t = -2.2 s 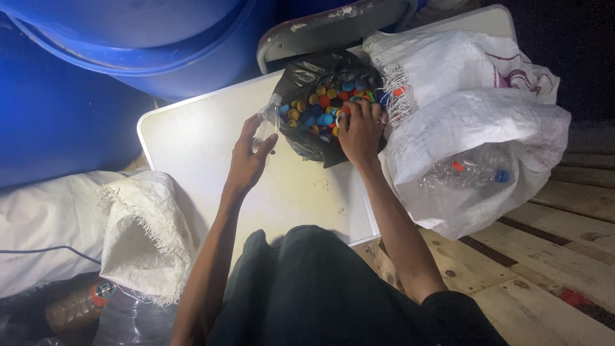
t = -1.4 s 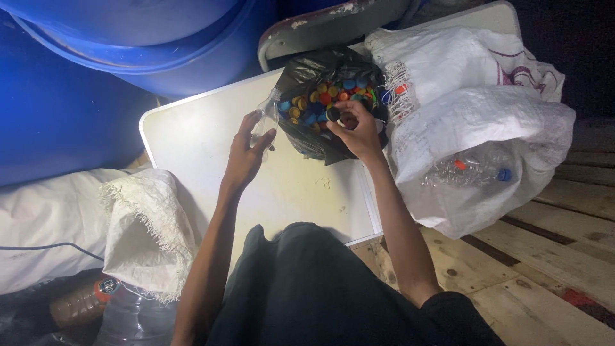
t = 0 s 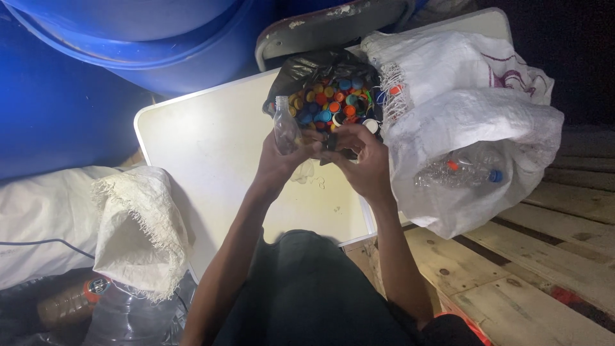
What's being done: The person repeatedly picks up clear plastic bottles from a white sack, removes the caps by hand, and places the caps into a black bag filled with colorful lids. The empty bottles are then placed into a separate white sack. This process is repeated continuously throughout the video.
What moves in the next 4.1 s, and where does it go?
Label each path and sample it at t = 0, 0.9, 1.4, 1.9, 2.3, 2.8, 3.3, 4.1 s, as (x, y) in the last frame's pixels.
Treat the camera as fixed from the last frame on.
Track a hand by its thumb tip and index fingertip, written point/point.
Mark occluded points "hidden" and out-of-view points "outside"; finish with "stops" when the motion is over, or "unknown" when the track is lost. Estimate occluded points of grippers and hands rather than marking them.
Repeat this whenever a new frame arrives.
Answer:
small clear plastic bottle: (285, 130) (287, 147) (296, 161) (290, 179) (297, 165) (284, 167) (274, 169) (307, 180)
yellow bottle cap: hidden hidden (322, 138) (313, 163) (332, 128) hidden hidden hidden
left hand: (319, 148)/(316, 134) (305, 164)/(307, 148) (305, 177)/(298, 136) (303, 199)/(292, 170) (308, 181)/(298, 150) (288, 178)/(279, 153) (283, 179)/(273, 157) (317, 192)/(310, 165)
right hand: (323, 156)/(334, 131) (306, 173)/(303, 151) (329, 147)/(330, 135) (314, 173)/(305, 156) (330, 135)/(331, 122) (306, 174)/(308, 159) (318, 190)/(318, 170) (336, 171)/(338, 153)

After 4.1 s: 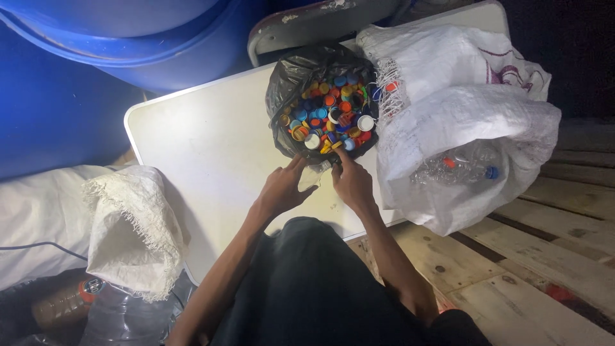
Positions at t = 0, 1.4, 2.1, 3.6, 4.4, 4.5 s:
small clear plastic bottle: (305, 176) (265, 143) (272, 147) (286, 178) (285, 190) (285, 189)
yellow bottle cap: hidden hidden hidden (305, 158) (330, 126) hidden
left hand: (315, 188)/(308, 162) (283, 154)/(267, 124) (289, 160)/(272, 131) (298, 194)/(291, 163) (296, 206)/(284, 180) (297, 205)/(285, 179)
right hand: (334, 167)/(335, 149) (323, 131)/(324, 123) (316, 123)/(325, 118) (307, 167)/(301, 151) (326, 127)/(327, 138) (337, 123)/(350, 114)

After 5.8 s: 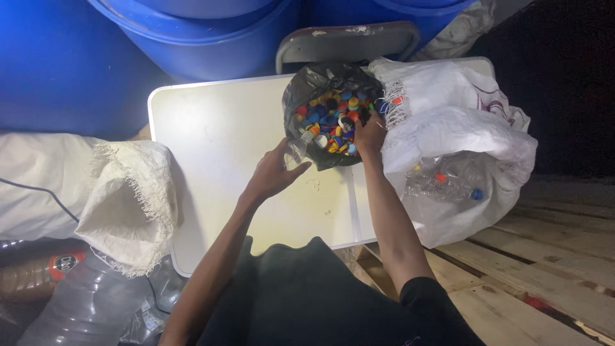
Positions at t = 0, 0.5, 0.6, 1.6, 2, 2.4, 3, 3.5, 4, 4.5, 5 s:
small clear plastic bottle: (295, 153) (313, 129) (312, 128) (255, 159) (177, 218) (141, 247) hidden hidden hidden hidden hidden
large clear plastic bottle: hidden hidden hidden hidden hidden hidden hidden hidden (67, 255) (203, 207) (293, 177)
white woven sack with frayed rim: (129, 206) (129, 206) (129, 206) (129, 206) (129, 206) (129, 206) (141, 216) (158, 212) (130, 216) stops
green bottle cap: hidden (358, 107) (361, 106) (332, 122) stops
left hand: (310, 164)/(297, 143) (327, 140)/(313, 119) (325, 141)/(313, 119) (272, 160)/(261, 150) (179, 209)/(178, 209) (120, 251)/(138, 242) (142, 240)/(144, 240) (142, 231)/(153, 234) (58, 250)/(62, 230) (214, 201)/(221, 192) (309, 178)/(306, 172)
right hand: (356, 118)/(365, 111) (354, 112)/(365, 107) (358, 109)/(369, 104) (277, 161)/(272, 144) (181, 236)/(171, 207) (127, 233)/(134, 220) (178, 204)/(187, 196) (132, 211)/(138, 201) (131, 254)/(139, 249) (229, 235)/(229, 224) (336, 186)/(333, 180)

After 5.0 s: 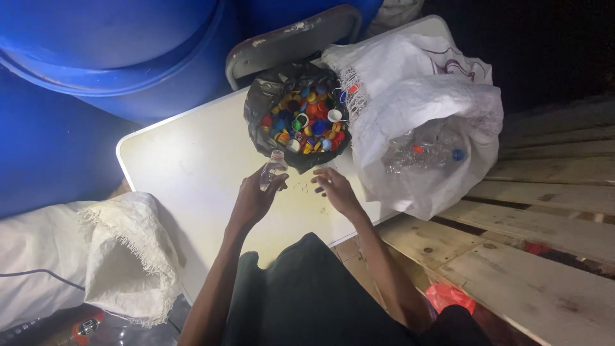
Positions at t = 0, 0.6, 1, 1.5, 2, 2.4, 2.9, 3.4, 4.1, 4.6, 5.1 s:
large clear plastic bottle: (270, 178) (283, 147) (287, 142) (285, 156) (274, 181) (261, 175) (273, 152) (273, 158) (266, 169) (271, 176) (270, 173)
red bottle cap: hidden hidden hidden (304, 138) (303, 165) (314, 167) (325, 126) hidden hidden hidden hidden
left hand: (284, 176)/(282, 171) (294, 149)/(289, 139) (297, 143)/(292, 128) (305, 155)/(302, 146) (302, 182)/(303, 175) (300, 172)/(291, 148) (287, 149)/(284, 144) (287, 155)/(283, 151) (279, 165)/(276, 161) (285, 170)/(281, 168) (285, 168)/(279, 166)
right hand: (319, 179)/(315, 174) (317, 104)/(320, 99) (319, 113)/(317, 108) (314, 141)/(310, 130) (308, 173)/(299, 156) (312, 147)/(313, 140) (335, 127)/(331, 123) (304, 143)/(294, 134) (309, 138)/(311, 122) (314, 144)/(315, 133) (316, 134)/(315, 127)

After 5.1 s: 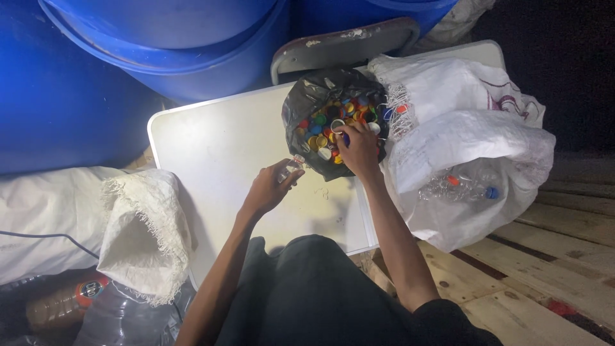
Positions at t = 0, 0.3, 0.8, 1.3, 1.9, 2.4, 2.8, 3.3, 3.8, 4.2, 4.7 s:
large clear plastic bottle: (286, 173) (291, 161) (297, 168) (288, 191) (253, 235) (242, 270) (242, 248) (264, 259) (251, 257) (261, 245) (257, 238)
orange-red bottle cap: hidden hidden (318, 152) (310, 177) (285, 226) (276, 263) (289, 256) (308, 246) (285, 250) (255, 217) (215, 173)
left hand: (303, 171)/(296, 167) (308, 161)/(302, 153) (313, 172)/(307, 157) (307, 195)/(304, 175) (281, 241)/(279, 214) (273, 280)/(270, 251) (288, 246)/(257, 217) (283, 260)/(280, 224) (274, 254)/(280, 220) (271, 250)/(275, 225) (229, 194)/(256, 182)
right hand: (338, 137)/(339, 130) (325, 133)/(329, 126) (320, 157)/(315, 146) (316, 176)/(308, 168) (295, 232)/(280, 216) (280, 264)/(279, 261) (300, 217)/(306, 225) (279, 246)/(300, 236) (272, 239)/(286, 233) (284, 216)/(292, 224) (279, 270)/(289, 217)

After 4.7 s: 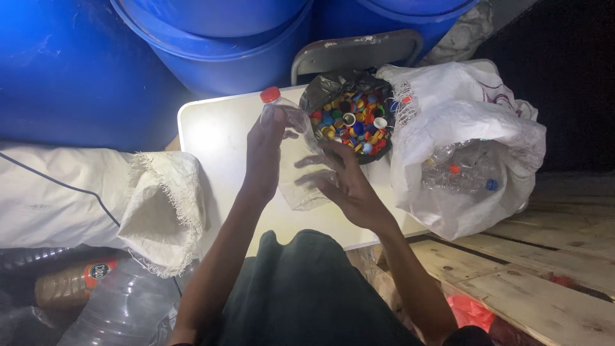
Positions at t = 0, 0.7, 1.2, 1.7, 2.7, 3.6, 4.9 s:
large clear plastic bottle: (298, 157) (346, 145) (458, 187) (448, 142) hidden hidden hidden
white woven sack with purple print: (463, 144) (463, 144) (446, 129) (452, 128) (448, 132) (444, 123) (431, 128)
orange-red bottle cap: (270, 94) (352, 92) (474, 155) hidden hidden hidden hidden
clear bottle with orange cap: hidden (412, 103) (412, 103) (400, 97) (380, 87) hidden hidden
left hand: (280, 113)/(297, 114) (328, 134)/(333, 125) (421, 140)/(419, 117) (416, 131)/(418, 125) (373, 96)/(363, 83) (412, 128)/(386, 103) (381, 141)/(388, 135)
right hand: (316, 182)/(326, 139) (340, 194)/(343, 171) (436, 217)/(433, 213) (434, 121)/(454, 110) (418, 118)/(424, 117) (439, 173)/(456, 164) (372, 155)/(374, 150)

